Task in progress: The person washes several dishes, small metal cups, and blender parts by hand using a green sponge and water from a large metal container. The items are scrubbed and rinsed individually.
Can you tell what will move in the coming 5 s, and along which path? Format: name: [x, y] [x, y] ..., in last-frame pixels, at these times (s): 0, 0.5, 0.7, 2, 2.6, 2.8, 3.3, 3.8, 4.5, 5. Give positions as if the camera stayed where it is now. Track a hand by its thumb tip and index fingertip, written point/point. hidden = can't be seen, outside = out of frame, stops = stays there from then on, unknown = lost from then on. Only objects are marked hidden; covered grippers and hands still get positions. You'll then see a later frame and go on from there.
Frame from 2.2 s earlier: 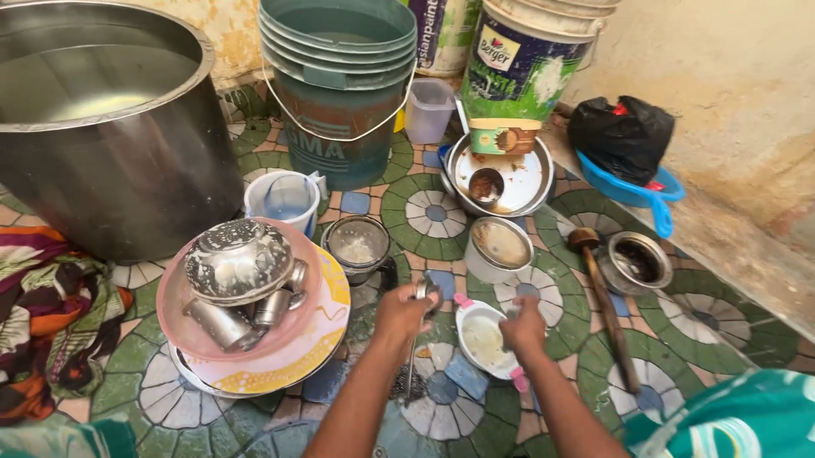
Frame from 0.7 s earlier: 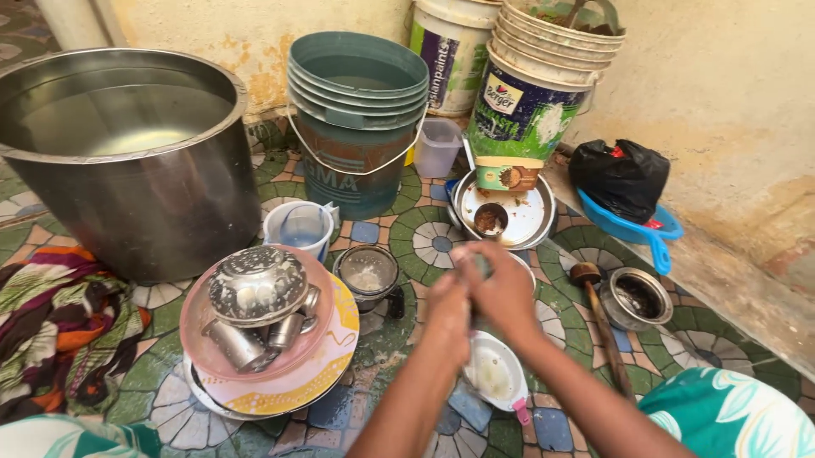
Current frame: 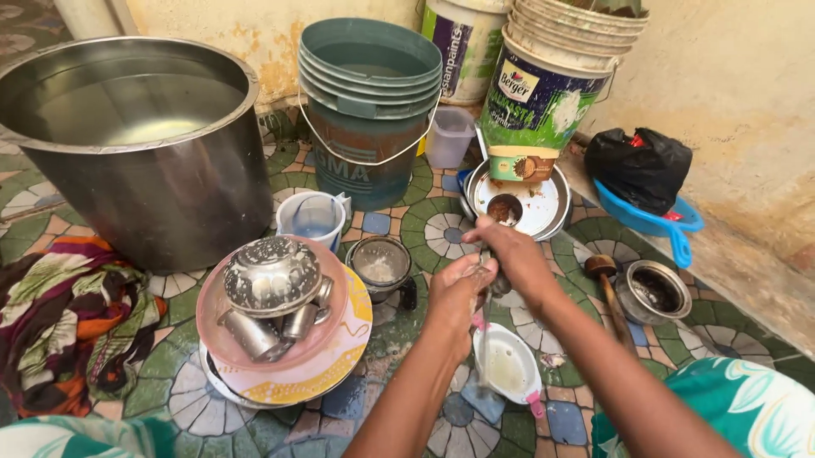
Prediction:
steel spoons: [484, 305] [483, 305] [480, 306] [444, 313] [445, 334] [448, 341] [434, 309] [434, 296] [433, 273] [396, 276]
green sponge: hidden hidden hidden [487, 273] hidden hidden hidden [461, 266] [453, 294] [425, 262]
left hand: [489, 269]/[496, 260] [487, 264]/[492, 260] [468, 263]/[476, 257] [442, 260]/[441, 265] [412, 278]/[405, 278] [409, 280]/[404, 277] [408, 277]/[404, 284] [453, 261]/[462, 256] [408, 238]/[407, 236] [368, 233]/[368, 223]
right hand: [482, 223]/[470, 240] [505, 222]/[499, 233] [493, 219]/[490, 217] [490, 257]/[476, 265] [453, 363]/[460, 370] [450, 360]/[459, 369] [445, 356]/[459, 351] [474, 272]/[474, 246] [458, 278]/[446, 292] [422, 276]/[429, 275]

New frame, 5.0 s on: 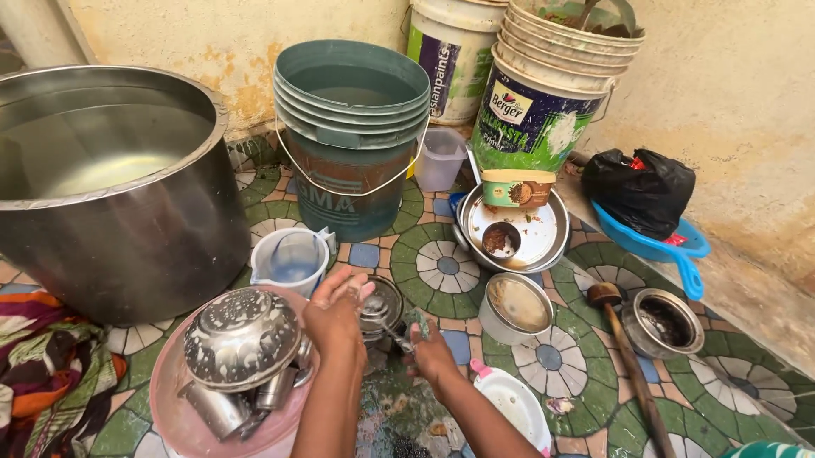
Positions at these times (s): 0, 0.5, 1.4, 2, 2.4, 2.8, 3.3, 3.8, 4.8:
green sponge: [419, 324] [497, 409] hidden hidden hidden hidden [510, 423] stops
small steel cup with brown residue: [500, 240] [500, 240] [522, 218] [411, 311] stops
white and blue plastic jug: [290, 261] [290, 261] [290, 261] [290, 261] [292, 255] [306, 240] [455, 234] [488, 273] [608, 300]
left hand: [352, 285]/[352, 272] [407, 302]/[399, 280] [428, 302]/[431, 292] [369, 267]/[372, 255] [305, 271]/[303, 256] [296, 260]/[293, 251] [318, 264]/[315, 255] [347, 265]/[346, 257] [346, 264]/[347, 257]
right hand: [416, 326]/[424, 321] [505, 402]/[514, 379] [512, 243]/[519, 243] [445, 309]/[439, 289] [330, 239]/[341, 239] [349, 234]/[341, 221] [496, 213]/[489, 200] [520, 240]/[516, 228] [652, 300]/[648, 307]

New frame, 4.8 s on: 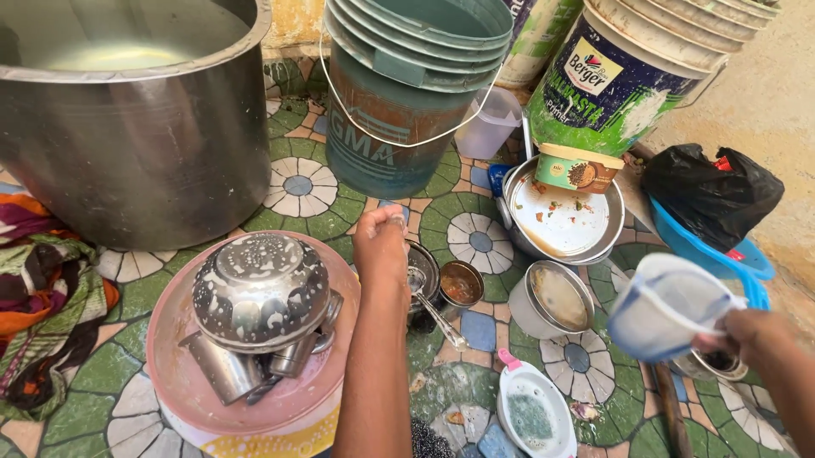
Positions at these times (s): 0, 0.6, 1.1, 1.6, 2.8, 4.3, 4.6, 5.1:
small steel cup with brown residue: [458, 288] [458, 288] [471, 282] [544, 286] [578, 215] [481, 275] stops
white and blue plastic jug: [669, 308] [620, 362] [640, 364] [640, 364] [640, 364] [640, 364] [640, 364] [662, 372]
left hand: [399, 216]/[400, 208] [402, 235]/[402, 227] [427, 237]/[426, 233] [464, 248]/[501, 255] [480, 243]/[478, 239] [458, 261]/[457, 254] [466, 259]/[465, 253] [462, 262]/[464, 255]
right hand: [712, 316]/[704, 322] [599, 335]/[616, 322] [469, 310]/[474, 308] [518, 310]/[508, 300] [594, 186]/[580, 187] [535, 275]/[528, 254] [642, 353]/[679, 340] [696, 360]/[693, 358]

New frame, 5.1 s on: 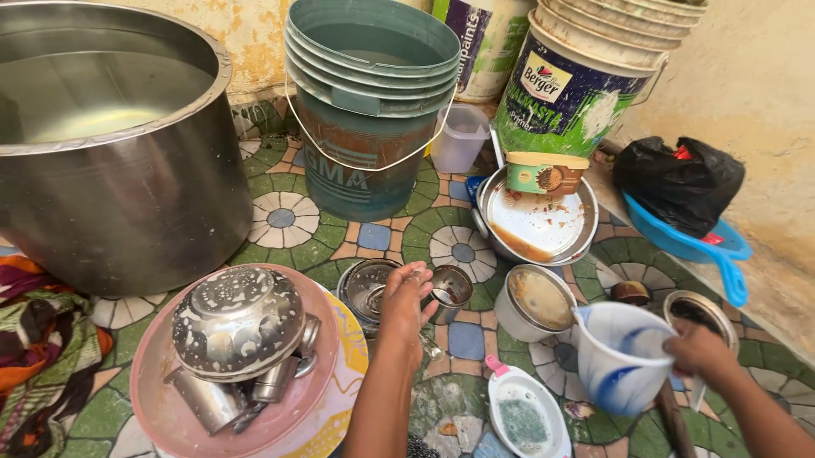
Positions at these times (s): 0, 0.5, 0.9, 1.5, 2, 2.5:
white and blue plastic jug: [623, 358] [561, 281] [529, 278] [523, 273] [550, 280] [630, 332]
left hand: [418, 276]/[422, 268] [437, 276]/[440, 269] [418, 271]/[422, 263] [412, 269]/[416, 263] [405, 264]/[410, 257] [403, 252]/[407, 245]
right hand: [664, 341]/[664, 340] [603, 247]/[609, 240] [559, 234]/[569, 246] [532, 227]/[541, 219] [604, 257]/[606, 268] [661, 331]/[660, 335]

